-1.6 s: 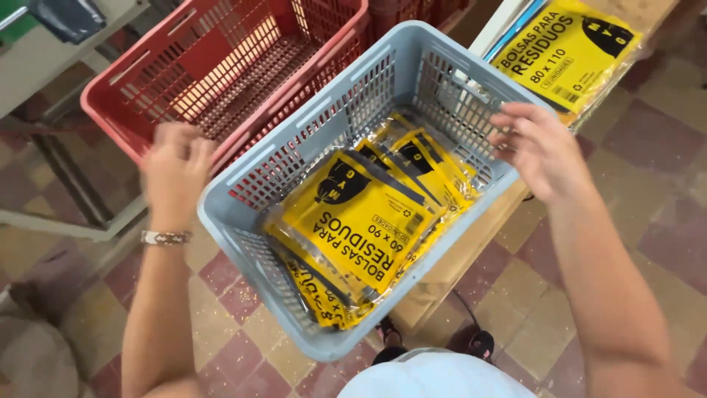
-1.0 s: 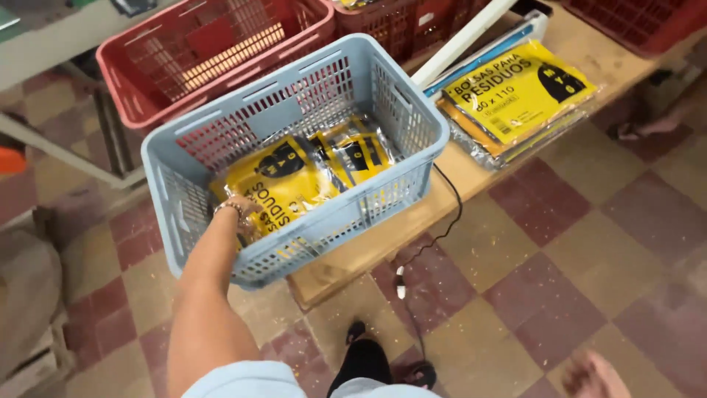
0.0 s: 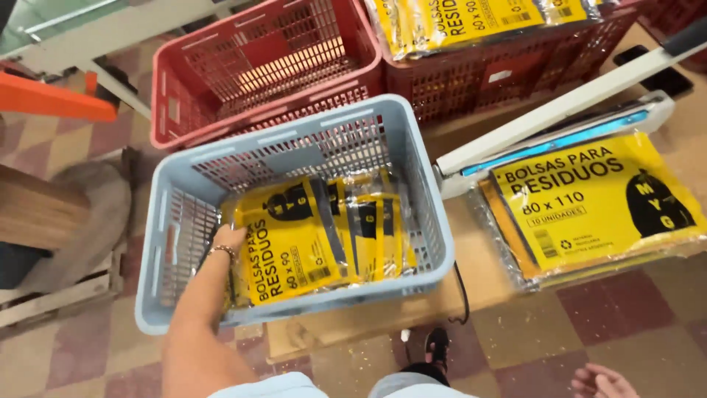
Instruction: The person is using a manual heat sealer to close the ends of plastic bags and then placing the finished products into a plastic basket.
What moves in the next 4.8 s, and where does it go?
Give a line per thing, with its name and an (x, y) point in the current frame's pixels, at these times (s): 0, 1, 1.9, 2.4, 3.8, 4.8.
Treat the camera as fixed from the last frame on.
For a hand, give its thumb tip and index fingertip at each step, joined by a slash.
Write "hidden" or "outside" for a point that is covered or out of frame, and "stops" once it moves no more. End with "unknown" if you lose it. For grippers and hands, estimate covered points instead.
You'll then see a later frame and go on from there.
yellow 60x90 garbage bag packet: (287, 241) hidden (600, 196) (600, 189) (627, 165) (584, 203)
right hand: (597, 375)/(585, 363) (617, 229)/(608, 164) (607, 130)/(604, 131) (608, 111)/(613, 112) (547, 117)/(551, 116) (590, 67)/(579, 70)

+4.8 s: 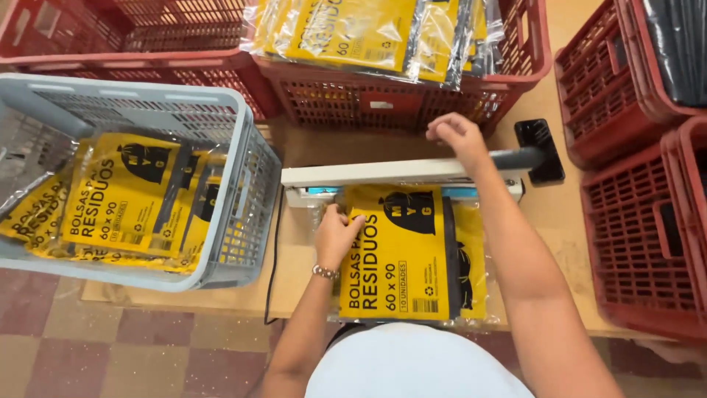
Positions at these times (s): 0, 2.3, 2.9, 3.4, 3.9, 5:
yellow 60x90 garbage bag packet: (395, 252) (518, 239) (536, 280) stops
yellow 60x90 garbage bag packet: (126, 193) (126, 195) (94, 190) (378, 287) (399, 305) (403, 261)
left hand: (368, 221)/(344, 212) (190, 174)/(176, 173) (71, 209)/(62, 216) (314, 264)/(293, 257) (313, 252)/(303, 256) (353, 256)/(341, 248)
right hand: (434, 128)/(431, 125) (469, 256)/(485, 250) (329, 232)/(345, 177) (437, 259)/(448, 253) (490, 280)/(499, 286) (461, 205)/(463, 202)

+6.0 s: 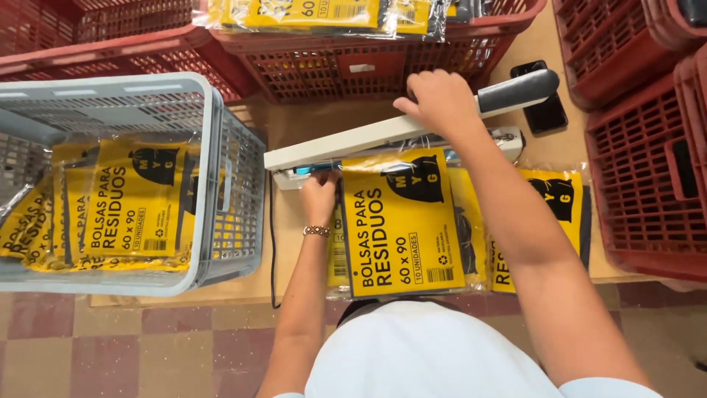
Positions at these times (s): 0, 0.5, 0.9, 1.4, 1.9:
white manual heat sealer with lever: (400, 135) (396, 152) (396, 154) (396, 154) (399, 147)
left hand: (338, 171)/(340, 179) (335, 177)/(336, 184) (359, 197)/(348, 203) (364, 195)/(352, 203) (366, 196)/(352, 198)
right hand: (396, 100)/(419, 99) (402, 123)/(420, 126) (400, 125)/(420, 132) (403, 123)/(420, 129) (416, 107)/(419, 107)

